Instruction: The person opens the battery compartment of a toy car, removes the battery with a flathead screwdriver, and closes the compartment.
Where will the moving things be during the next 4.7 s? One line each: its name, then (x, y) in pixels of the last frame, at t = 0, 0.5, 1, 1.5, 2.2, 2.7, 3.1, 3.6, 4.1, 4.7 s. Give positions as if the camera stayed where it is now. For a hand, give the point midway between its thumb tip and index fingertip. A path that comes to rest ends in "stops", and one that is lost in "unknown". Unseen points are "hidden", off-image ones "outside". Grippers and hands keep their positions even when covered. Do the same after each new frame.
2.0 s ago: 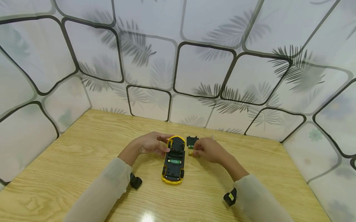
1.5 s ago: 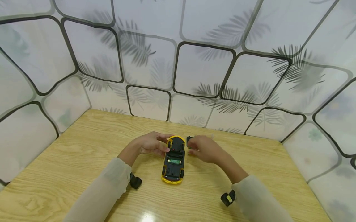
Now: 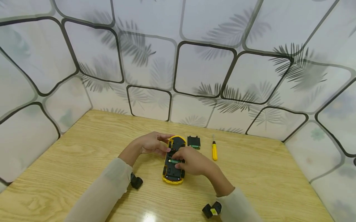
green AA battery: (175, 161) (175, 161) (175, 160) (190, 153) (194, 159) stops
right hand: (173, 163) (174, 163) (175, 160) (189, 154) (193, 159) (194, 161) (195, 153) (198, 136) stops

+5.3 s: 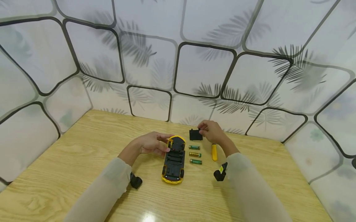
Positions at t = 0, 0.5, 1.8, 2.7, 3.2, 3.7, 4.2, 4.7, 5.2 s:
black battery cover: (196, 134) (195, 133) (179, 149) (175, 155) stops
right hand: (198, 129) (198, 127) (184, 143) (180, 149) (180, 149) (181, 150) (181, 149) (181, 150) (179, 152)

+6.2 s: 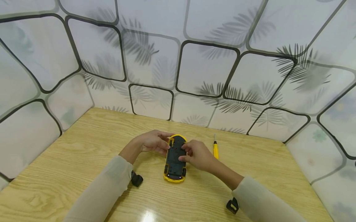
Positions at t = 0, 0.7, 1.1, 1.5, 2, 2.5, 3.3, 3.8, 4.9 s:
yellow toy car: (176, 158) (176, 158) (175, 157) (173, 155) (169, 152) (168, 153) (171, 153) stops
left hand: (173, 140) (172, 141) (172, 140) (169, 137) (167, 134) (169, 134) (175, 136) (178, 131) (155, 127)
right hand: (180, 153) (179, 155) (178, 153) (172, 153) (171, 150) stops

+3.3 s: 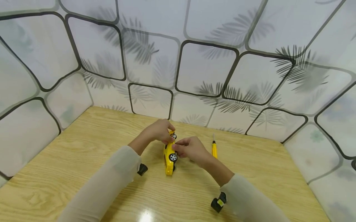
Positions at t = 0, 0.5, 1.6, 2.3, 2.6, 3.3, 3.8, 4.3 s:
left hand: (175, 136) (177, 131) (154, 126) (164, 148) (167, 148) stops
right hand: (173, 146) (172, 148) (172, 148) (174, 147) (177, 147) (183, 148) (183, 151) (181, 153)

